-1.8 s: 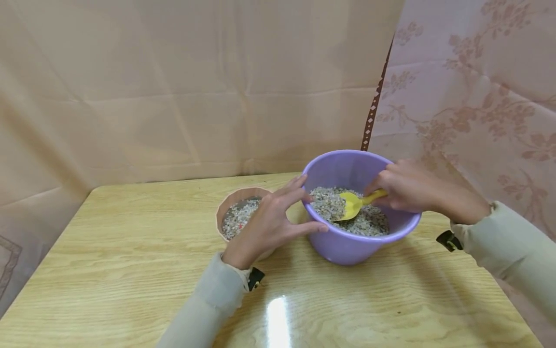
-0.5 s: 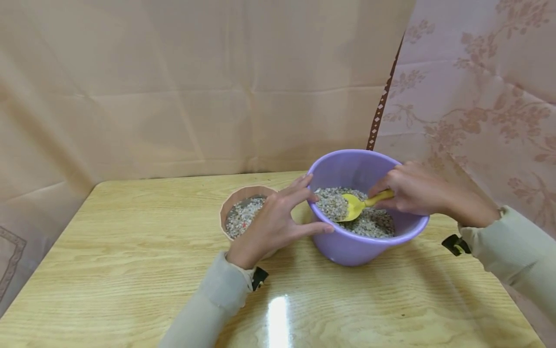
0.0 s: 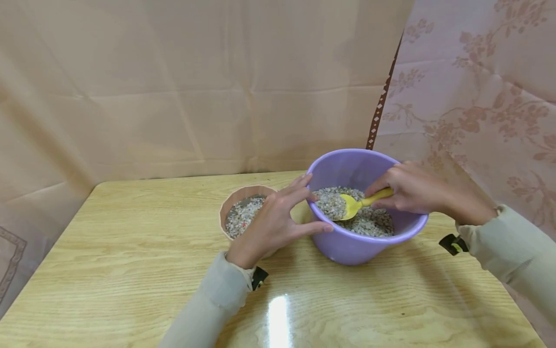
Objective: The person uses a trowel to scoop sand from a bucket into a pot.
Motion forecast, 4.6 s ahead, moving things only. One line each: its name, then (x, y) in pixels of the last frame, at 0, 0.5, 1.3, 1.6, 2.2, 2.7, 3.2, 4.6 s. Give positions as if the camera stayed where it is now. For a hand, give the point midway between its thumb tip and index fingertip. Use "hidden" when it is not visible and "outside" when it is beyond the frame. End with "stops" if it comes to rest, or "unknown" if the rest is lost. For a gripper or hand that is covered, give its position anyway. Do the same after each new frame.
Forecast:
yellow plastic trowel: (361, 203) (361, 203) (361, 201) (362, 200) (364, 197) (364, 195) (365, 195) (368, 189)
right hand: (368, 204) (368, 203) (370, 202) (371, 200) (375, 198) (378, 196) (378, 196) (383, 190)

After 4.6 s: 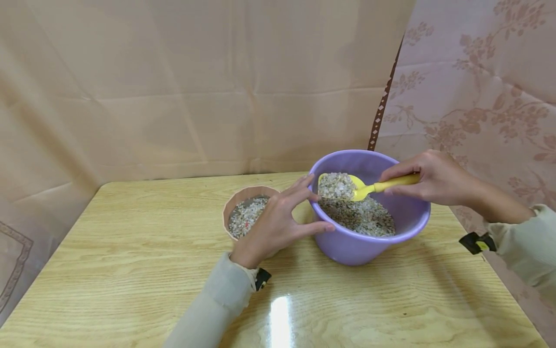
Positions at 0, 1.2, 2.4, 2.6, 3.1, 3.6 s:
yellow plastic trowel: (369, 189) (378, 181) (372, 172) (368, 173) (355, 174) (339, 178)
left hand: (326, 219) (313, 213) (253, 219) (250, 220) (242, 218) (242, 219)
right hand: (384, 189) (395, 182) (389, 174) (384, 174) (371, 175) (354, 179)

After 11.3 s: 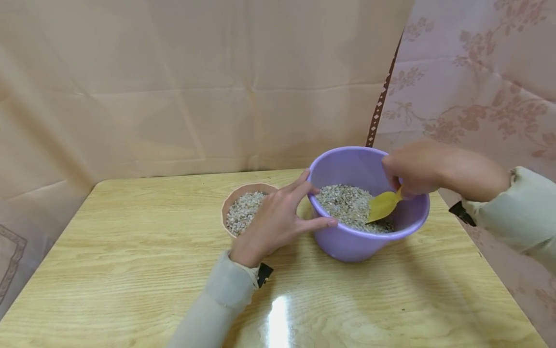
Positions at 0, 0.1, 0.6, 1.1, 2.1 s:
right hand: (400, 192) (395, 192) (396, 192) (394, 200) (387, 204)

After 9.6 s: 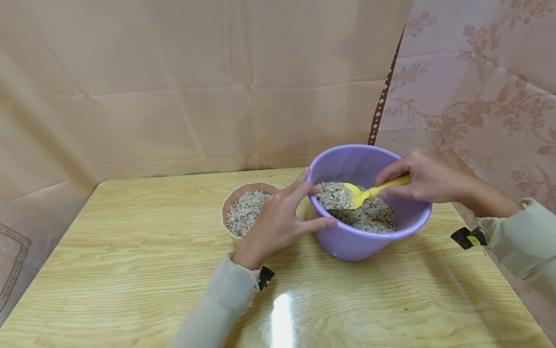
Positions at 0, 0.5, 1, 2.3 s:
yellow plastic trowel: (366, 194) (366, 192) (367, 189) (378, 180)
right hand: (377, 194) (378, 192) (381, 190) (395, 180)

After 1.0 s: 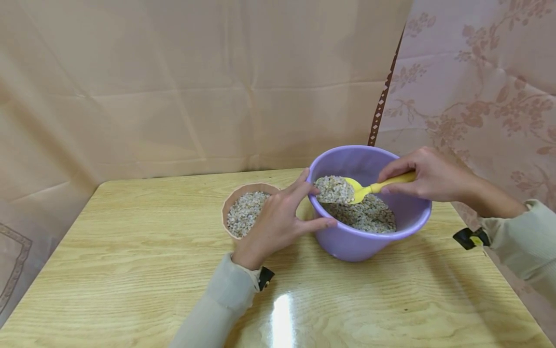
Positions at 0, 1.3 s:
yellow plastic trowel: (367, 189) (379, 181)
right hand: (381, 190) (395, 181)

